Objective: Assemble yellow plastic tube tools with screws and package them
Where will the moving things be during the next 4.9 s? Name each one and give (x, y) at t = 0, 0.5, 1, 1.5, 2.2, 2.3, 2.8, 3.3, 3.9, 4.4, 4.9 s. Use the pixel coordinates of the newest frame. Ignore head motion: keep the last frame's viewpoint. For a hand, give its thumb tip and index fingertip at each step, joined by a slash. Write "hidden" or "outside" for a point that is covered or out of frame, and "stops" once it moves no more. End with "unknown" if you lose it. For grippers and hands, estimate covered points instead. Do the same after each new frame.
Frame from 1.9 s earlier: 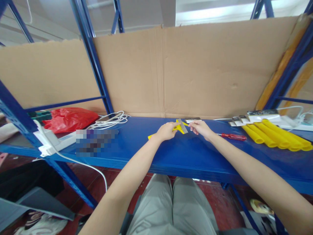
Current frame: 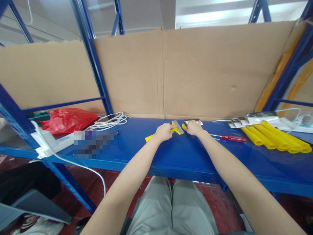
small yellow clamp plate: (185, 126) (184, 127) (187, 120) (186, 123) (177, 127) (177, 127) (178, 128) (178, 128) (178, 129) (177, 125) (176, 126)
right hand: (185, 128)/(187, 127) (188, 128)/(187, 127) (189, 118)/(188, 119) (184, 122)/(184, 122) (178, 126)/(175, 120) (178, 126)/(175, 121) (178, 126)/(175, 122) (178, 125)/(175, 122) (178, 126)/(176, 123) (178, 128)/(179, 128) (176, 130)/(179, 130)

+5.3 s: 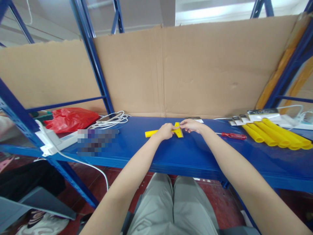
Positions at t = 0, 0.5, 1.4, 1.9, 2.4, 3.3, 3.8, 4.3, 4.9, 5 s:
small yellow clamp plate: (179, 130) (181, 130) (175, 124) (178, 125) (181, 127) (181, 131) (181, 132) (182, 132) (181, 130) (180, 128)
left hand: (172, 132)/(178, 128) (173, 133)/(180, 129) (169, 128)/(174, 122) (172, 128)/(177, 122) (176, 130)/(182, 125) (176, 133)/(181, 130) (176, 133)/(182, 130) (176, 133)/(182, 130) (176, 132)/(181, 129) (175, 131)/(180, 128)
right hand: (179, 128)/(179, 127) (181, 124)/(177, 122) (178, 127)/(174, 122) (185, 123)/(182, 121) (200, 126)/(195, 125) unknown

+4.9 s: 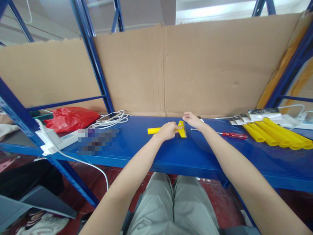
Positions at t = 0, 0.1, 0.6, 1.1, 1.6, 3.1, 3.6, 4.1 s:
yellow scraper with tube handle: (166, 130) (165, 130) (164, 130) (161, 128) (157, 128) (157, 129) (157, 128) (157, 120)
small yellow clamp plate: (182, 129) (180, 128) (179, 128) (177, 126) (172, 120) (171, 122) (171, 120) hidden
left hand: (176, 131)/(181, 128) (175, 131)/(180, 127) (174, 130)/(179, 122) (171, 127)/(176, 123) (169, 123)/(171, 119) (172, 124)/(171, 122) (173, 122)/(171, 123) (166, 106)/(163, 113)
right hand: (183, 119)/(182, 115) (183, 121)/(181, 117) (180, 131)/(180, 128) (177, 128)/(177, 127) (188, 120)/(188, 121) (203, 125)/(199, 124) (206, 126)/(203, 125) (200, 119)/(198, 120)

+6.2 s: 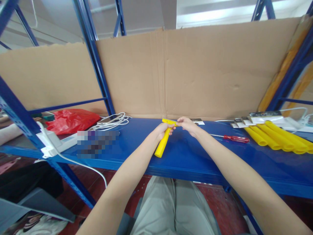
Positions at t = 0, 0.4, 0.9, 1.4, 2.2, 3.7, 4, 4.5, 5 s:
red-handled screwdriver: (226, 137) (226, 137) (225, 137) (224, 138) (209, 115) (201, 124) (201, 124) (201, 124) (201, 127)
left hand: (173, 126)/(176, 124) (172, 126)/(173, 124) (171, 125)/(172, 123) (170, 126)/(171, 123) (169, 126)/(169, 125) (168, 128)/(170, 127) stops
right hand: (176, 124)/(176, 122) (174, 123)/(175, 119) (221, 137)/(223, 135) (225, 138)/(227, 140) (212, 119)/(214, 117) (207, 124)/(206, 123) (207, 124)/(206, 123) (207, 125)/(207, 123) (207, 128)/(207, 126)

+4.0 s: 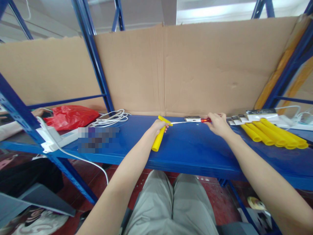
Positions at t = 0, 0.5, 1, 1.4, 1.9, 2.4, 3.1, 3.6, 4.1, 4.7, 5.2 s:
red-handled screwdriver: (199, 121) (199, 121) (200, 124) (200, 123) (200, 123) (200, 123) (200, 123) (199, 121) (194, 124) (193, 128) (193, 128)
left hand: (168, 125)/(169, 124) (169, 125)/(169, 124) (169, 124)/(170, 124) (168, 125)/(170, 124) (169, 124)/(170, 124) (169, 124)/(170, 124) (170, 124)/(170, 124) (169, 125)/(170, 125) (165, 125)/(165, 126) stops
right hand: (205, 121)/(204, 120) (205, 122)/(205, 120) (205, 125)/(205, 123) (205, 124)/(205, 122) (205, 124)/(204, 122) (205, 124)/(205, 122) (205, 123)/(205, 122) (205, 121)/(203, 121) (199, 125)/(198, 124) (196, 129)/(197, 130) (195, 130)/(197, 130)

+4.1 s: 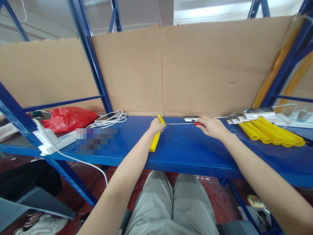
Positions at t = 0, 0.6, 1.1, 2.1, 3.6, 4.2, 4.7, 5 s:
red-handled screwdriver: (193, 123) (191, 128) stops
right hand: (198, 124)/(196, 124) (195, 128)/(196, 129) (194, 130)/(196, 129) (194, 131)/(195, 129) (193, 131)/(194, 132) (194, 131)/(194, 129) (193, 132)/(194, 130) (194, 130)/(196, 131)

